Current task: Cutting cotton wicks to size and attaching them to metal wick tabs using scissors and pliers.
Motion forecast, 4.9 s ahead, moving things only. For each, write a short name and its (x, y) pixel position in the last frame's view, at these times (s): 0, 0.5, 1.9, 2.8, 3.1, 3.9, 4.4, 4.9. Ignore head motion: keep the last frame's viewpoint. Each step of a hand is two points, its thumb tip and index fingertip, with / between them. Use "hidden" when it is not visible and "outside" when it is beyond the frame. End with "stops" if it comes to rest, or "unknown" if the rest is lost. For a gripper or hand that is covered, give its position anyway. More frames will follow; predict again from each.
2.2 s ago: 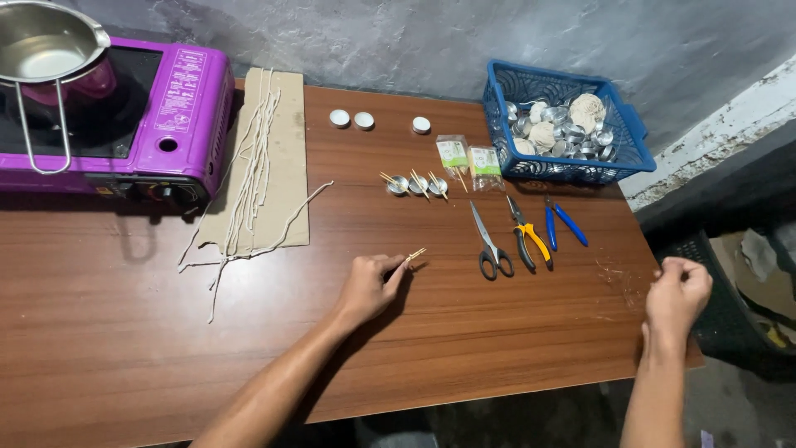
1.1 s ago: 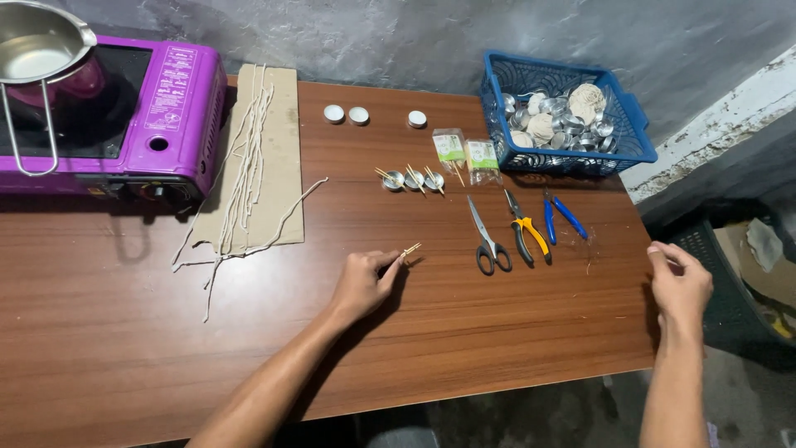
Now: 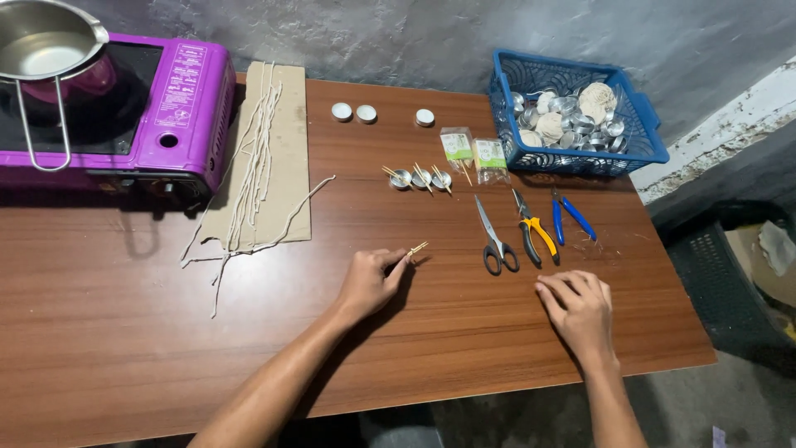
yellow and black needle-nose pliers: (531, 225) (531, 225) (531, 222) (459, 230) (465, 243) stops
left hand: (409, 262)/(413, 255) (409, 262)/(415, 255) (406, 255)/(412, 250) (396, 254)/(399, 253) (397, 256)/(401, 257) (410, 267)/(409, 271) (410, 263)/(410, 269) (411, 264)/(414, 265)
right hand: (538, 290)/(541, 283) (603, 273)/(601, 274) (542, 220)/(539, 229) (455, 241)/(466, 248) (459, 253)/(473, 257) (431, 254)/(429, 257) (429, 258)/(427, 263) (436, 254)/(427, 250)

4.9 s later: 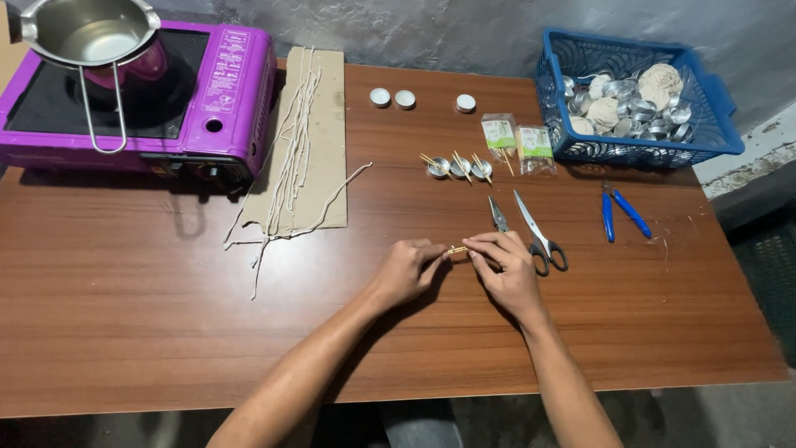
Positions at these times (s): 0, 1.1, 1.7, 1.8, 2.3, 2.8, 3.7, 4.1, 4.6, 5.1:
pair of toothpicks clamping a short wick: (456, 250) (457, 254) (457, 251) (457, 252) (457, 250) (457, 251) (452, 238) (450, 237) (444, 226) (436, 220)
yellow and black needle-nose pliers: (505, 233) (505, 233) (505, 233) (505, 233) (505, 233) (505, 233) (506, 238) (503, 238) (506, 233) (475, 248)
left hand: (446, 258)/(449, 259) (450, 259)/(456, 260) (446, 259)/(453, 257) (447, 257)/(452, 257) (446, 253)/(449, 252) (444, 253)/(439, 262) (436, 238)/(430, 253) (433, 237)/(428, 253) (425, 229)/(423, 247) (419, 225)/(420, 242)
right hand: (473, 249)/(464, 244) (465, 249)/(471, 258) (468, 248)/(462, 248) (469, 249)/(464, 248) (469, 249)/(467, 252) (468, 248)/(465, 253) (501, 242)/(523, 249) (489, 256)/(511, 258) (517, 237)/(501, 247) (491, 256)/(465, 259)

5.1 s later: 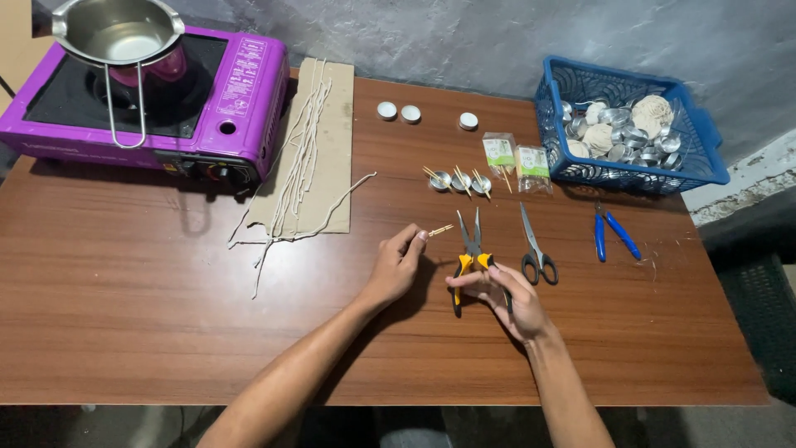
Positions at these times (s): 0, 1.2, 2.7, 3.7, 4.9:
pair of toothpicks clamping a short wick: (439, 230) (441, 238) (443, 242) (445, 244) (458, 259)
yellow and black needle-nose pliers: (475, 259) (463, 269) (464, 270) (467, 272) (504, 253)
left hand: (422, 234)/(422, 251) (429, 240)/(423, 258) (432, 242)/(424, 260) (433, 242)/(424, 263) (443, 257)/(434, 272)
right hand: (491, 267)/(465, 269) (474, 282)/(451, 280) (461, 284)/(452, 283) (473, 294)/(439, 272) (476, 264)/(484, 243)

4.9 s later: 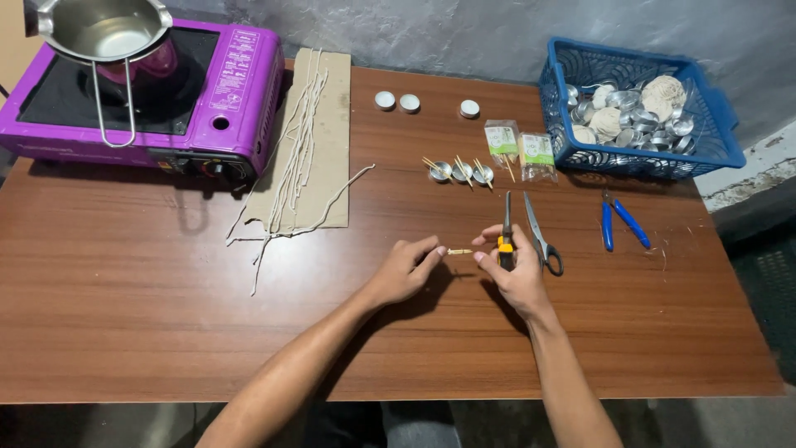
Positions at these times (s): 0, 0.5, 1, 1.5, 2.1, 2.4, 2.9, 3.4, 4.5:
pair of toothpicks clamping a short wick: (458, 251) (458, 256) (458, 254) (459, 249) (451, 243) (446, 240) (443, 237) (446, 242) (446, 245)
yellow and black needle-nose pliers: (506, 244) (492, 256) (491, 258) (498, 251) (524, 238) (533, 227) (513, 238) (502, 241) (502, 246)
left hand: (443, 249)/(434, 265) (444, 253)/(436, 266) (447, 250)/(437, 264) (443, 246)/(433, 264) (432, 238)/(423, 255) (428, 236)/(421, 252) (425, 233)/(416, 249) (430, 238)/(421, 253) (431, 239)/(420, 256)
right hand: (477, 256)/(485, 234) (465, 260)/(470, 247) (463, 258)/(470, 251) (470, 252)/(478, 245) (511, 239)/(512, 213) (517, 230)/(523, 203) (512, 244)/(494, 220) (506, 249)/(482, 226) (506, 252)/(484, 231)

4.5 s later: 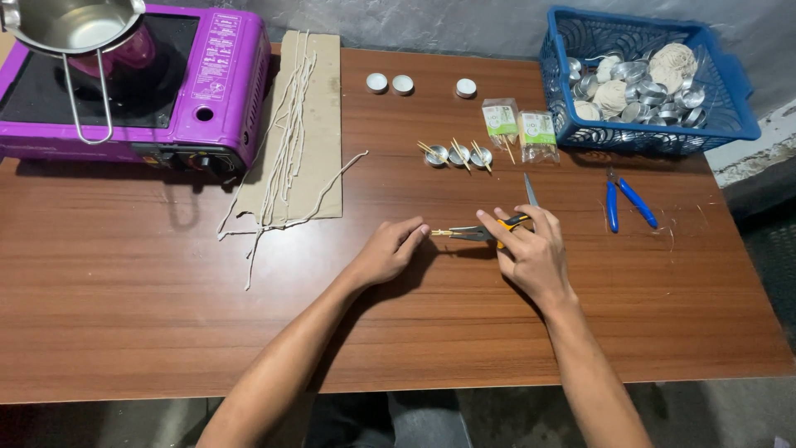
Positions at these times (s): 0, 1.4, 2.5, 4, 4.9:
right hand: (504, 238)/(481, 217) (504, 233)/(510, 241) (503, 231)/(510, 242) (504, 239)/(498, 226) (500, 242)/(498, 232)

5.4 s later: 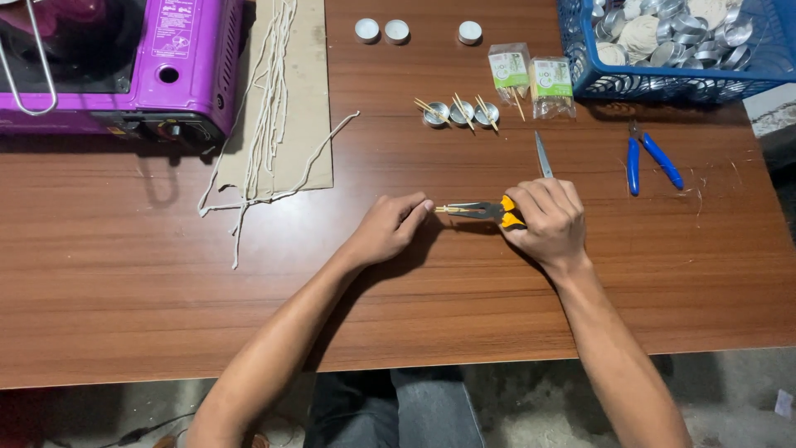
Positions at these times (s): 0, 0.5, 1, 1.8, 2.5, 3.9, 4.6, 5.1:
pair of toothpicks clamping a short wick: (448, 210) (448, 210) (449, 209) (447, 204) (438, 181) (437, 188) (443, 192) (447, 200)
yellow and black needle-nose pliers: (507, 212) (507, 211) (509, 211) (507, 205) (508, 198) (471, 225) (470, 225) (474, 231)
left hand: (426, 202)/(417, 225) (427, 202)/(418, 224) (429, 203)/(419, 223) (426, 199)/(417, 219) (412, 186)/(416, 204) (418, 190)/(414, 212) (426, 193)/(421, 217) (433, 197)/(425, 220)
right hand: (516, 203)/(506, 195) (516, 202)/(507, 195) (515, 196)/(509, 194) (518, 204)/(518, 211) (495, 220)/(507, 240) (476, 251)/(482, 256) (476, 250)/(479, 253) (481, 248)/(458, 238)

